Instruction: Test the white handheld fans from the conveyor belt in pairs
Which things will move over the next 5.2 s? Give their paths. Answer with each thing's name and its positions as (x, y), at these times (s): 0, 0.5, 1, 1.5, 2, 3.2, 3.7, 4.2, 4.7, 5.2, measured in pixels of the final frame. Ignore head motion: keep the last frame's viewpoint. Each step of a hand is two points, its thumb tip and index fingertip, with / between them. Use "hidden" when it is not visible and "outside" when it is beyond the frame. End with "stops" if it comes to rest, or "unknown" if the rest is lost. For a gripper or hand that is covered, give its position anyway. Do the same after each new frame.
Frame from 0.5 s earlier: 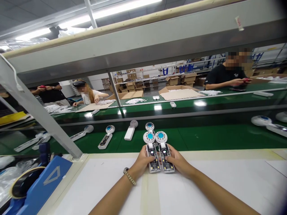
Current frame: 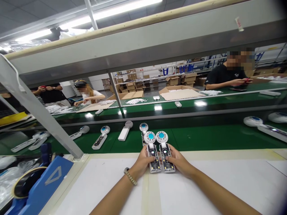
white handheld fan with blue center: (153, 153) (151, 145) (149, 135) (86, 131) stops
white handheld fan with blue center: (166, 152) (165, 147) (167, 138) (90, 132) stops
white handheld fan with blue center: (144, 133) (144, 133) (144, 133) (126, 126) (121, 133) (155, 145) stops
white handheld fan with blue center: (265, 128) (265, 128) (265, 128) (265, 128) (215, 131) (170, 145) stops
left hand: (157, 158)/(153, 146) (157, 158)/(153, 146) (146, 144)/(156, 152) (132, 127)/(129, 129) (127, 129)/(127, 132) (158, 150)/(156, 142) (159, 150)/(157, 142) (158, 151)/(156, 143) (158, 151)/(156, 143) (159, 153)/(156, 143)
right hand: (165, 156)/(163, 145) (165, 156)/(162, 144) (170, 142)/(162, 150) (204, 117)/(207, 117) (199, 129)/(204, 130) (169, 146)/(168, 139) (168, 146)/(168, 139) (169, 146)/(168, 139) (168, 146)/(169, 140) (169, 149)/(168, 140)

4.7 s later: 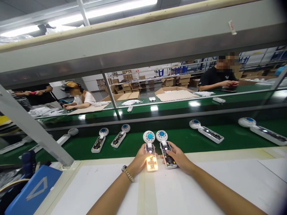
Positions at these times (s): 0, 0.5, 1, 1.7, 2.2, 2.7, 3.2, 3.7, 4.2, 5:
white handheld fan with blue center: (151, 151) (152, 152) (152, 152) (153, 151) (145, 162) (124, 151) stops
white handheld fan with blue center: (166, 149) (166, 150) (167, 150) (169, 150) (187, 149) (192, 136) stops
white handheld fan with blue center: (207, 131) (207, 131) (207, 131) (207, 131) (207, 131) (207, 131) (162, 138) (159, 157) stops
white handheld fan with blue center: (262, 131) (262, 131) (262, 131) (262, 131) (262, 131) (216, 135) (208, 135) (179, 158) (173, 151) (176, 152)
left hand: (154, 155)/(152, 146) (155, 157)/(152, 146) (155, 157)/(153, 147) (155, 156)/(154, 146) (141, 139)/(145, 149) (150, 137)/(146, 136) (163, 134)/(162, 135) (158, 154)/(154, 148) (160, 160)/(155, 151) (161, 160)/(156, 150)
right hand: (165, 149)/(165, 142) (166, 153)/(165, 142) (166, 153)/(164, 142) (166, 153)/(165, 143) (182, 132)/(176, 142) (210, 131)/(213, 129) (199, 137)/(197, 141) (167, 152)/(166, 142) stops

